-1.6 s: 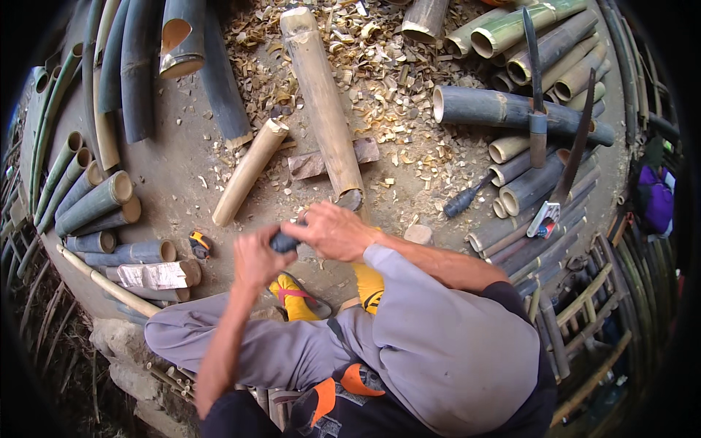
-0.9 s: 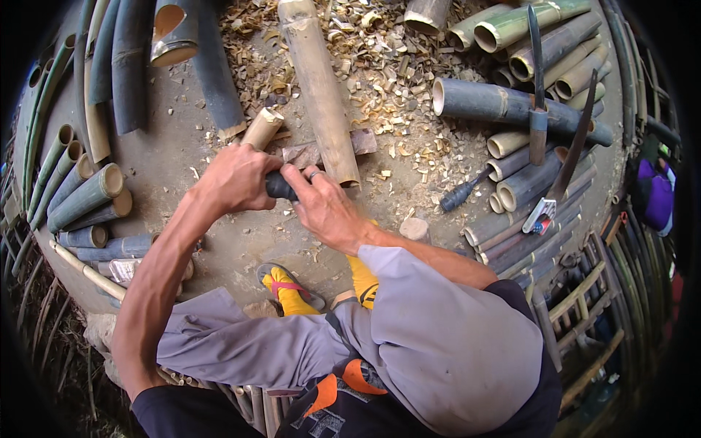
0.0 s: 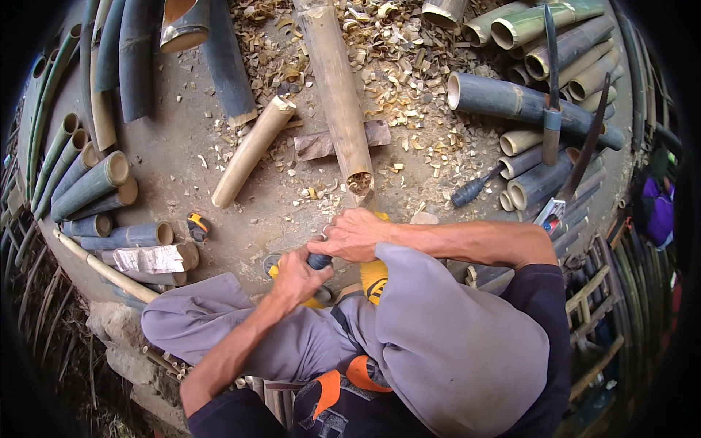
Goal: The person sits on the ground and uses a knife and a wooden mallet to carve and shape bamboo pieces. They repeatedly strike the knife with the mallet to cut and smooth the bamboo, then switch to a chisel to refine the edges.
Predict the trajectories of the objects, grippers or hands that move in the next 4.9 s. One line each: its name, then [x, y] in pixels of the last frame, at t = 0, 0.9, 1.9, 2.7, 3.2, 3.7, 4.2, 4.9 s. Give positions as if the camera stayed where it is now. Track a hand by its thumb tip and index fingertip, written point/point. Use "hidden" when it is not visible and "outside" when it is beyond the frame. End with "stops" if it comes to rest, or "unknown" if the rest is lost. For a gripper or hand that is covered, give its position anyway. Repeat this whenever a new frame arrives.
curved knife with black wrapped handle: [329, 243] [416, 175] [392, 217] [402, 71] [412, 95] stops
short pale bamboo tube: [252, 151] [252, 151] [252, 151] [264, 135] [331, 172] [345, 187] [399, 242] [401, 223]
left hand: [322, 263]/[314, 245] [404, 251]/[391, 214] [385, 197]/[397, 205] [266, 171]/[247, 152] [331, 161]/[345, 144] [370, 222]/[341, 175] [445, 281]/[443, 280] [434, 273]/[427, 264]
right hand: [329, 240]/[314, 235] [409, 214]/[409, 173] [407, 239]/[393, 206] [407, 95]/[429, 67] [356, 253]/[346, 219] [372, 236]/[388, 192] [368, 224]/[371, 192] [383, 208]/[385, 181]

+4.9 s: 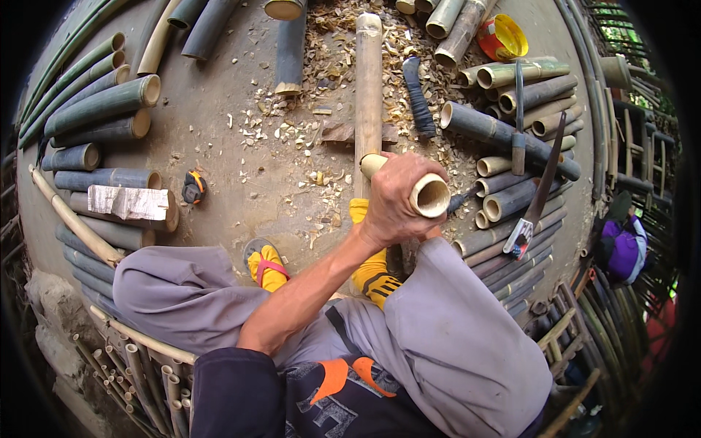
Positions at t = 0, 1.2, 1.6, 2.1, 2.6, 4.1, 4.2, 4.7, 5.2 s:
short pale bamboo tube: [405, 183] [323, 171] [411, 172] [426, 170] [432, 171] [355, 173] [391, 172] [386, 178] [392, 186]
wooden mallet: [401, 256] [401, 256] [401, 256] [540, 223] [542, 220] [390, 234] stops
left hand: [442, 204]/[441, 181] [330, 172]/[321, 149] [446, 182]/[444, 161] [473, 186]/[471, 165] [472, 180]/[471, 163] [389, 177]/[376, 154] [418, 178]/[404, 156] [393, 193]/[386, 141] [418, 184]/[412, 162]
right hand: [383, 187]/[386, 166] [417, 186]/[428, 163] [410, 266]/[438, 247] [477, 255]/[536, 223] [484, 252]/[545, 220] [394, 260]/[415, 241] [395, 259]/[414, 241] [436, 194]/[441, 172] [404, 166]/[396, 173]

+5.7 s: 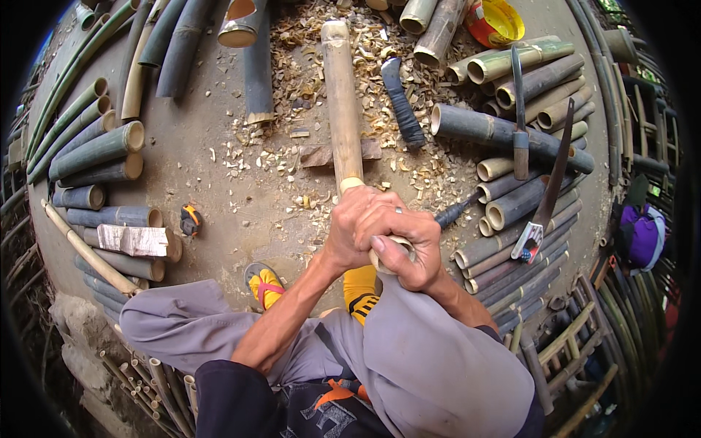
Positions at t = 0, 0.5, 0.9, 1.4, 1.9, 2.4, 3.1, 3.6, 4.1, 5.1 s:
curved knife with black wrapped handle: [402, 106] [401, 99] [400, 98] [326, 199] [297, 204] [330, 258] [334, 255] [313, 220] [313, 183] [396, 197]
short pale bamboo tube: [375, 224] [245, 147] [232, 162] stops
left hand: [398, 228]/[393, 201] [259, 164]/[233, 135] [313, 196]/[298, 165] [293, 235]/[292, 210] [269, 214]/[272, 199] [324, 282]/[314, 254] [336, 284]/[318, 256] [294, 247]/[290, 226] [284, 200]/[287, 190] [360, 217]/[352, 189]
right hand: [375, 233]/[370, 237] [405, 121]/[413, 98] [399, 123]/[408, 109] [333, 218]/[320, 188] [304, 218]/[295, 194] [328, 255]/[315, 253] [339, 253]/[331, 253] [314, 221]/[302, 216] [320, 200]/[316, 179] [387, 199]/[400, 178]

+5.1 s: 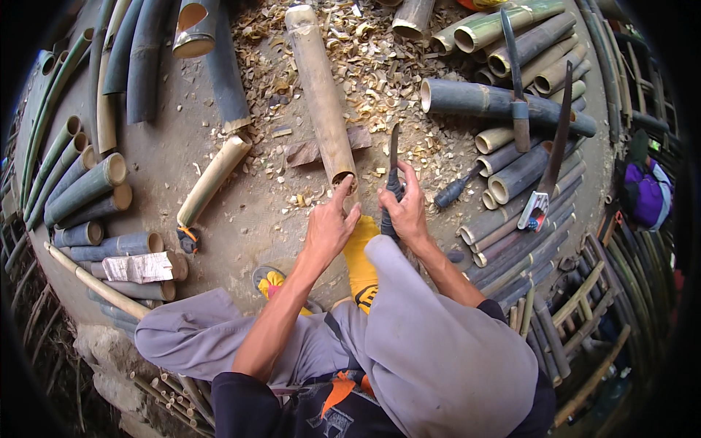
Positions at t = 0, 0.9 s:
curved knife with black wrapped handle: [392, 186] [390, 86]
left hand: [357, 209]/[345, 181] [336, 228]/[334, 213]
right hand: [382, 188]/[394, 163] [448, 180]/[468, 171]

